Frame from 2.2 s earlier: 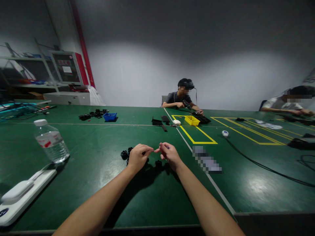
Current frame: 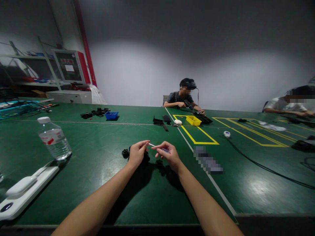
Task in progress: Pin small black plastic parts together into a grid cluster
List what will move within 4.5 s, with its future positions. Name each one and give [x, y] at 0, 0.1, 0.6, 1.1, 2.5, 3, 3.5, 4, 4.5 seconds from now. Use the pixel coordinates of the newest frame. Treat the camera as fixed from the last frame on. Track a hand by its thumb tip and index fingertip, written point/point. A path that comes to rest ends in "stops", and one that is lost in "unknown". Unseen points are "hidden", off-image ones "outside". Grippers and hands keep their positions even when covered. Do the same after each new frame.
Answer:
thin metal tool with purple handle: [159, 148] [159, 149] [160, 149] [159, 149] [165, 146] [165, 146] [166, 148] [163, 151] [161, 151]
small black plastic part: [159, 163] [159, 163] [159, 163] [159, 163] [159, 163] [158, 160] [149, 151] stops
left hand: [149, 143]/[150, 141] [149, 143]/[150, 141] [150, 144]/[151, 142] [149, 143]/[150, 141] [162, 164]/[160, 156] [160, 166]/[159, 158] [151, 154]/[153, 146] [151, 153]/[154, 146] [152, 154]/[154, 149]
right hand: [156, 149]/[159, 149] [155, 151]/[157, 151] [155, 150]/[157, 151] [155, 151]/[156, 150] [162, 142]/[163, 146] [161, 142]/[161, 147] [164, 141]/[163, 149] [157, 146]/[157, 153] [155, 149]/[154, 151]

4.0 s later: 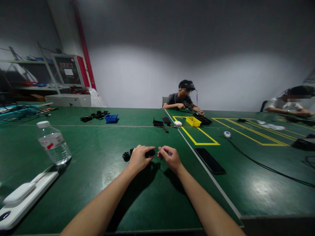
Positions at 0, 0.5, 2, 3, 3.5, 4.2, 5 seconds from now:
thin metal tool with purple handle: [164, 153] [163, 153] [165, 153] [172, 147] stops
small black plastic part: [151, 153] [152, 154] [151, 153] [154, 161] [153, 162] [152, 163] [149, 161]
left hand: [152, 156]/[155, 149] [153, 157]/[155, 151] [154, 156]/[153, 150] [158, 166]/[158, 159] [157, 168]/[156, 161] [158, 167]/[156, 163] [152, 164]/[152, 163]
right hand: [159, 148]/[159, 156] [156, 151]/[155, 154] [159, 150]/[158, 153] [171, 140]/[170, 147] [170, 140]/[169, 147] stops

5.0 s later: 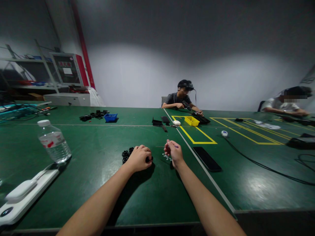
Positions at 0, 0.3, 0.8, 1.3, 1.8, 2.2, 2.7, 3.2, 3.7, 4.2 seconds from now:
small black plastic part: hidden hidden hidden hidden hidden hidden hidden hidden [133, 142] [147, 144]
left hand: [151, 162]/[150, 161] [152, 162]/[151, 160] [151, 167]/[149, 146] [150, 166]/[149, 148] [150, 161]/[148, 145] [149, 161]/[147, 145] [145, 148]/[139, 144] [140, 145]/[134, 148] [138, 144]/[133, 144] [149, 151]/[147, 144]

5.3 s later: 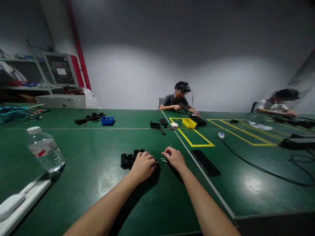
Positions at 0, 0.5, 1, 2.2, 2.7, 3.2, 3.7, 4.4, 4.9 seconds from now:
thin metal tool with purple handle: [170, 150] [168, 152] [169, 151] [168, 153] [171, 152] [160, 156] [162, 158] [161, 152] [159, 151]
left hand: [156, 165]/[156, 165] [157, 168]/[155, 168] [157, 169]/[156, 168] [157, 165]/[156, 162] [153, 160]/[154, 158] [152, 158]/[153, 155] [153, 160]/[156, 159] [149, 154]/[150, 155] [145, 151]/[146, 150]
right hand: [163, 152]/[165, 155] [165, 162]/[165, 159] [166, 159]/[165, 159] [166, 158]/[164, 158] [166, 157]/[166, 157] [151, 156]/[156, 155] [152, 159]/[157, 157] [157, 149]/[157, 152] [160, 147]/[159, 151]

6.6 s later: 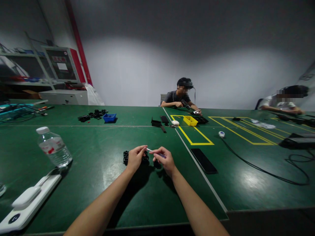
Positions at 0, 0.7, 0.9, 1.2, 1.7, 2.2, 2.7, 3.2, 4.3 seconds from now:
thin metal tool with purple handle: [157, 153] [156, 152] [156, 152] [156, 153] [157, 154] [155, 153] [156, 154] [157, 154] [164, 149]
left hand: [146, 148]/[148, 146] [145, 148]/[146, 145] [145, 147]/[146, 146] [145, 148]/[147, 147] [146, 148]/[148, 147] [145, 148]/[147, 146] [145, 147]/[147, 146] [147, 149]/[149, 147] [156, 167]/[157, 160]
right hand: [153, 154]/[155, 154] [153, 153]/[154, 153] [154, 151]/[154, 153] [153, 152]/[154, 153] [151, 154]/[152, 153] [152, 155]/[150, 154] [152, 156]/[149, 154] [152, 153]/[150, 151] [161, 145]/[160, 148]

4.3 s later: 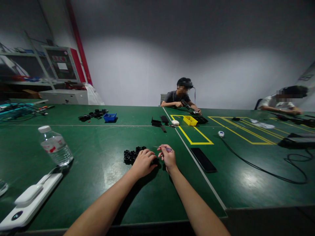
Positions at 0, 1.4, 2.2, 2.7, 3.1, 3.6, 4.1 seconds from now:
thin metal tool with purple handle: [164, 148] [162, 151] [159, 152] [159, 153] stops
small black plastic part: [155, 162] [145, 152] [146, 152] stops
left hand: [156, 166]/[157, 159] [146, 154]/[148, 148] [147, 156]/[150, 148] [147, 156]/[151, 148] [148, 156]/[150, 148] [148, 156]/[150, 149] [149, 157]/[151, 150]
right hand: [161, 144]/[160, 148] [159, 146]/[157, 152] [154, 150]/[154, 154] [154, 151]/[153, 154] [153, 151]/[152, 152] stops

